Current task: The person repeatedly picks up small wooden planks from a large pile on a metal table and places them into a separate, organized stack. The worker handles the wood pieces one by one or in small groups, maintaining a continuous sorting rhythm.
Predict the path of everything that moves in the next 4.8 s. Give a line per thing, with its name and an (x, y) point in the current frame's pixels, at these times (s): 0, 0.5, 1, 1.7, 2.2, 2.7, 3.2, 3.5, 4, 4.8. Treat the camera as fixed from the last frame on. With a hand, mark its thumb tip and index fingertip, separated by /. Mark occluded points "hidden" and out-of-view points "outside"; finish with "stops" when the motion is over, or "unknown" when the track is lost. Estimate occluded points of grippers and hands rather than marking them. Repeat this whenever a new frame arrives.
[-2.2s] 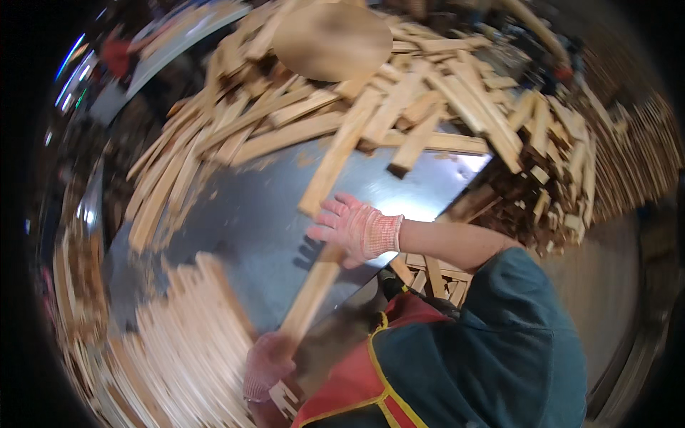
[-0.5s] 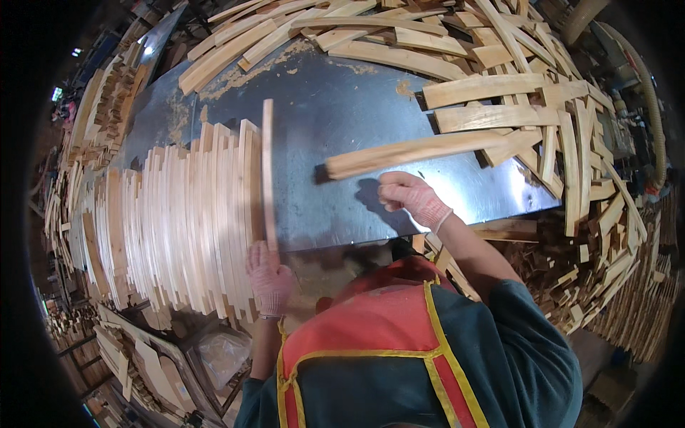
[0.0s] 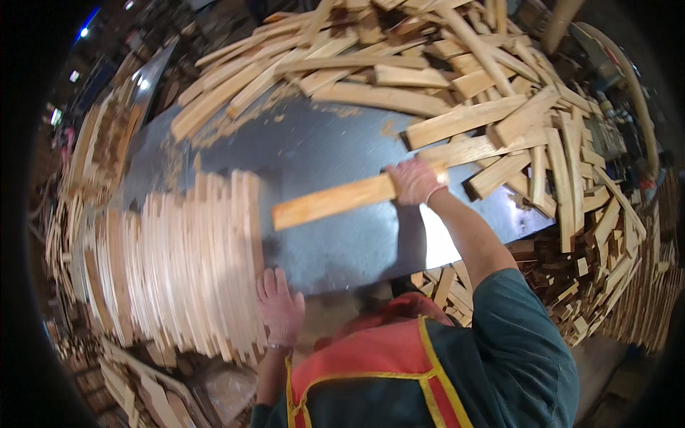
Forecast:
curved wooden plank: (356, 195) (442, 10) (480, 57) stops
curved wooden plank: (524, 116) (524, 116) (490, 141) (281, 228) (295, 241) (249, 234) hidden hidden hidden hidden
curved wooden plank: (482, 148) (482, 148) (482, 148) (482, 148) (450, 167) (218, 245) (468, 191) (644, 205) (609, 219) (609, 219)
curved wooden plank: (466, 121) (466, 121) (466, 121) (466, 121) (466, 121) (466, 121) (466, 121) (466, 121) (487, 113) (459, 154)
curved wooden plank: hidden hidden hidden hidden hidden hidden (580, 174) (580, 174) (571, 153) (512, 186)
curved wooden plank: hidden hidden hidden hidden hidden hidden (559, 186) (559, 186) (559, 186) (468, 205)
curved wooden plank: hidden hidden hidden hidden hidden hidden (539, 150) (539, 150) (539, 150) (481, 148)
left hand: (297, 296)/(278, 270) (362, 266)/(350, 239) (389, 260)/(381, 231) (288, 292)/(280, 287) (298, 276)/(298, 269) (251, 304)/(251, 289) (352, 249)/(348, 219) (396, 213)/(390, 184) (427, 154)/(420, 116) (426, 222)/(417, 197)
right hand: (399, 199)/(395, 174) (477, 59)/(490, 49) (480, 165)/(479, 146) (460, 165)/(462, 169) (447, 171)/(450, 171) (273, 292)/(273, 293) (430, 262)/(423, 246) (620, 222)/(621, 225) (574, 172)/(586, 181) (493, 199)/(517, 187)

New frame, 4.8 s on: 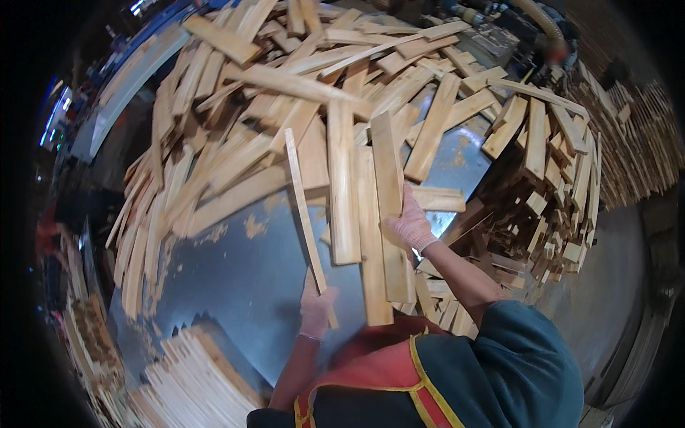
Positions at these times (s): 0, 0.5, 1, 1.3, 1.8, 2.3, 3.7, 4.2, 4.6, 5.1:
curved wooden plank: (307, 225) (234, 361) hidden hidden hidden hidden hidden hidden hidden hidden
curved wooden plank: (392, 203) (273, 338) (234, 379) (239, 372) hidden hidden hidden hidden hidden hidden
curved wooden plank: (371, 238) (354, 244) (354, 244) (353, 244) (344, 191) (294, 293) hidden hidden hidden hidden
curved wooden plank: (342, 182) (326, 192) (326, 192) (326, 192) (327, 174) (267, 297) hidden hidden hidden hidden
curved wooden plank: (432, 126) (432, 126) (432, 126) (429, 128) (429, 141) (388, 194) hidden hidden hidden hidden
curved wooden plank: hidden (385, 150) (385, 150) (385, 150) (385, 150) (385, 150) (378, 179) (377, 183) (336, 289) (239, 354)
curved wooden plank: (294, 125) (294, 125) (294, 125) (294, 125) (294, 125) (294, 125) (294, 125) (322, 130) (272, 317) (232, 365)
left hand: (331, 292)/(315, 269) (283, 391)/(269, 382) (291, 386)/(263, 378) (352, 322)/(337, 316) (339, 259)/(311, 238) (309, 369)/(290, 357) (304, 172)/(271, 141) (322, 192)/(301, 163) (296, 394)/(277, 368) (310, 398)/(279, 389)
right hand: (386, 222)/(408, 186) (278, 342)/(273, 310) (285, 295)/(278, 275) (426, 145)/(440, 142) (427, 164)/(423, 155) (393, 237)/(393, 213) (397, 172)/(399, 176) (385, 176)/(388, 175) (354, 285)/(355, 275) (274, 368)/(277, 353)

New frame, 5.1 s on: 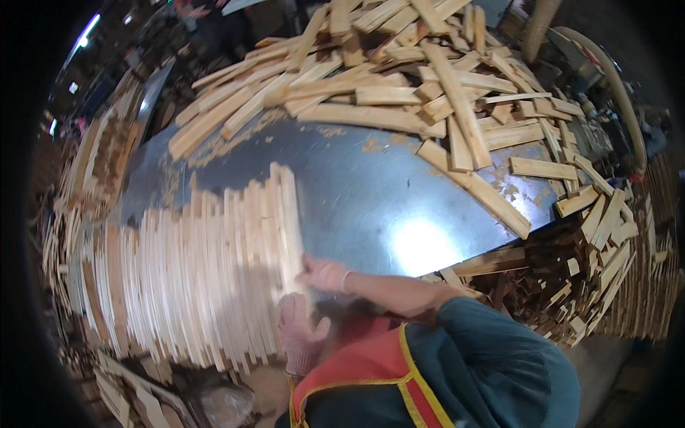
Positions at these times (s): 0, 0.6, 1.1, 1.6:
curved wooden plank: (458, 104) (443, 119) (356, 205) (297, 244)
curved wooden plank: hidden (472, 95) (463, 101) (435, 213)
left hand: (326, 320)/(303, 293) (394, 236)/(378, 215) (363, 231)/(364, 227) (309, 296)/(292, 275)
right hand: (303, 274)/(311, 264) (446, 165)/(457, 148) (455, 103)/(454, 113) (432, 211)/(435, 208)

